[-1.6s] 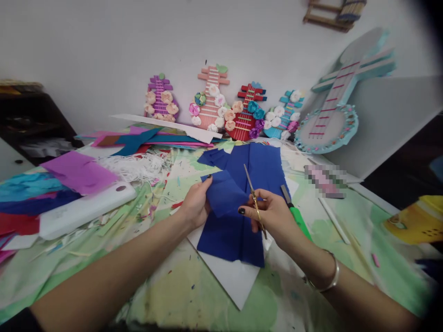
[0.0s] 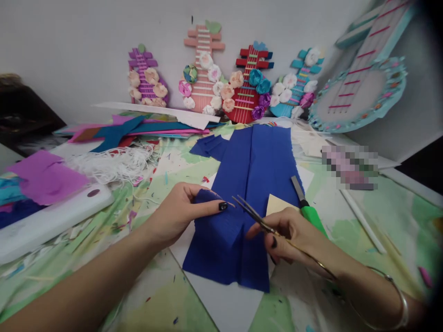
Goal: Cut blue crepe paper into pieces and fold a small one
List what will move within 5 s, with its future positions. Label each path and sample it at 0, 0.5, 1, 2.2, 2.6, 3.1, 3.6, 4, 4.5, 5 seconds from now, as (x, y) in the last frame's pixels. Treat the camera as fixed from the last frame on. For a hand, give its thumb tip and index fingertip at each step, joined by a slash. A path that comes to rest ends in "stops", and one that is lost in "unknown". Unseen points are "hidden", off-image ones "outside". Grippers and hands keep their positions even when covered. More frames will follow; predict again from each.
small blue crepe paper piece: (220, 226) (217, 233) (217, 234) (215, 234) (215, 234) (217, 225) (218, 231) stops
right hand: (258, 245)/(259, 255) (253, 253)/(251, 254) (249, 263)/(260, 259) (249, 260)/(264, 259) (249, 262)/(265, 260) (253, 247)/(265, 245) (248, 255)/(263, 241) (248, 253)/(266, 242) (248, 254)/(267, 243) (248, 253)/(272, 243)

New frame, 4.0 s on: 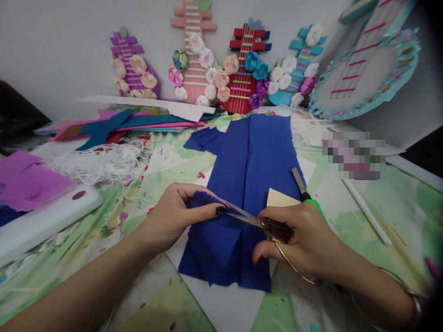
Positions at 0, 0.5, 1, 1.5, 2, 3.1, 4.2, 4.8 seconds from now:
small blue crepe paper piece: (215, 232) (214, 231) (214, 231) (214, 230) (219, 232) (225, 236) (228, 237) (227, 232)
left hand: (226, 208)/(228, 206) (226, 207)/(227, 205) (226, 206)/(228, 204) (226, 207)/(227, 203) (230, 213)/(229, 212) (232, 225)/(241, 223) (239, 223)/(237, 223) (233, 212)/(238, 208)
right hand: (247, 254)/(267, 240) (247, 255)/(267, 241) (247, 254)/(272, 241) (247, 252)/(278, 242) (244, 253)/(276, 242) (240, 259)/(271, 246) (244, 238)/(265, 244) (246, 237)/(266, 239)

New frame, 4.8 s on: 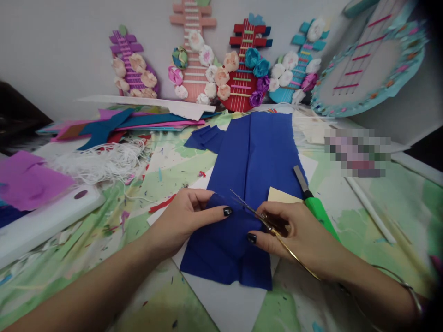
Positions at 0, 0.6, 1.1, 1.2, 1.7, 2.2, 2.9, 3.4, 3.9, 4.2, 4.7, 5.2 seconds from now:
gold-handled scissors: (273, 231) (269, 234) (271, 233) (270, 234) (271, 234) (271, 233) (273, 231) (269, 235) (270, 234) (270, 233) (269, 233) (279, 207)
small blue crepe paper piece: (228, 231) (228, 235) (227, 236) (227, 236) (227, 236) (227, 235) (228, 235) (229, 242) (230, 242) (229, 242) (229, 241) (196, 187)
left hand: (234, 211)/(239, 206) (236, 217)/(244, 210) (236, 221)/(245, 215) (235, 221)/(244, 217) (235, 221)/(242, 217) (236, 219)/(243, 209) (235, 219)/(242, 213) (241, 227)/(250, 218) (241, 228)/(253, 218) (240, 228)/(248, 224) (240, 227)/(242, 230) (185, 168)/(194, 168)
right hand: (247, 236)/(268, 238) (242, 244)/(268, 238) (242, 255)/(267, 239) (242, 255)/(265, 239) (242, 254)/(270, 241) (243, 253)/(271, 242) (243, 256)/(274, 240) (239, 257)/(268, 243) (240, 258)/(268, 242) (240, 248)/(270, 241) (241, 252)/(271, 243) (260, 204)/(271, 202)

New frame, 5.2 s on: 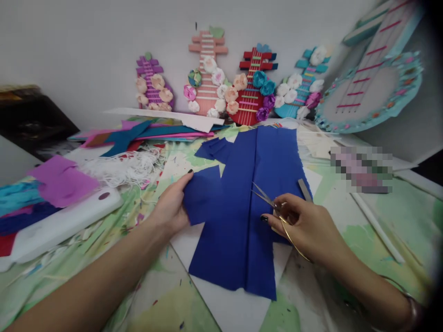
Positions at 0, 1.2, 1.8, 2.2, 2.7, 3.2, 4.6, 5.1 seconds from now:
gold-handled scissors: (281, 216) (409, 239) (389, 247) (429, 260) stops
large blue crepe paper sheet: (251, 191) (251, 191) (253, 193) (256, 193) (249, 180) hidden (241, 187) (240, 188)
small blue crepe paper piece: (204, 195) (208, 196) (219, 192) (219, 192) (229, 150) hidden hidden hidden
green utility knife: (305, 190) (305, 190) (391, 269) (373, 220) (378, 226) stops
pale yellow card: (279, 226) (279, 226) (279, 226) (279, 226) (290, 214) (303, 221) hidden hidden
left hand: (196, 177)/(205, 177) (222, 179)/(217, 183) (235, 169)/(231, 167) (240, 162)/(236, 161) (270, 118)/(263, 118) unknown
right hand: (265, 214)/(275, 212) (342, 232)/(351, 227) (366, 232)/(364, 205) (339, 222)/(331, 205) (342, 236)/(319, 222) (374, 247)/(367, 228) unknown

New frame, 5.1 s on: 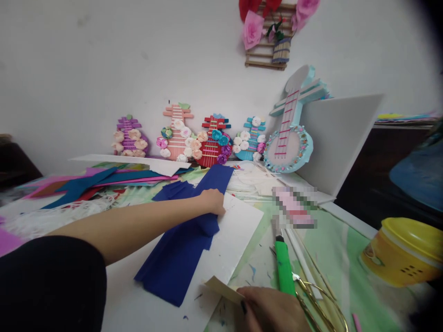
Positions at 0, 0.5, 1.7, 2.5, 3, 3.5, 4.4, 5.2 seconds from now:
large blue crepe paper sheet: (192, 231) (194, 230) (189, 212) (227, 184) (238, 179) (226, 178) stops
pale yellow card: hidden (226, 290) (219, 295) (216, 298) hidden hidden (260, 248) (256, 250)
left hand: (221, 208)/(220, 201) (224, 205)/(221, 199) (216, 188)/(217, 183) (229, 161)/(231, 155) (233, 173)/(234, 168) (225, 171)/(223, 170) unknown

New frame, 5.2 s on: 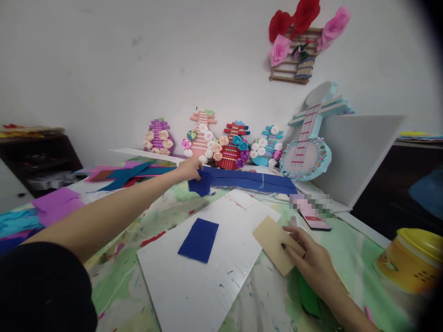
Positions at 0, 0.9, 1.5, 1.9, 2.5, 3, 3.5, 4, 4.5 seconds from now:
stack of blue crepe paper pieces: (200, 185) (188, 209) stops
blue crepe paper rectangle: hidden (196, 215) (196, 215) (196, 215) (196, 215) (196, 215) (196, 215) (202, 210) (236, 204)
pale yellow card: (277, 244) (283, 241) (247, 275) (243, 292) (252, 271) stops
white foam board: (208, 256) (208, 256) (205, 265) (190, 238) (188, 225) (191, 227) (186, 232) stops
left hand: (212, 166)/(212, 165) (211, 240)/(208, 208) outside/(202, 283) (139, 298)/(173, 256) (187, 234)/(189, 217) (174, 219)/(181, 206) (176, 234)/(175, 210) (175, 238)/(188, 223) (173, 232)/(184, 216)
right hand: (288, 244)/(284, 232) (294, 244)/(291, 231) (275, 303)/(258, 285) (270, 299)/(254, 280) (230, 239)/(223, 224) (217, 237)/(216, 223) (207, 238)/(210, 227) (221, 216)/(221, 219) (251, 192)/(253, 198)

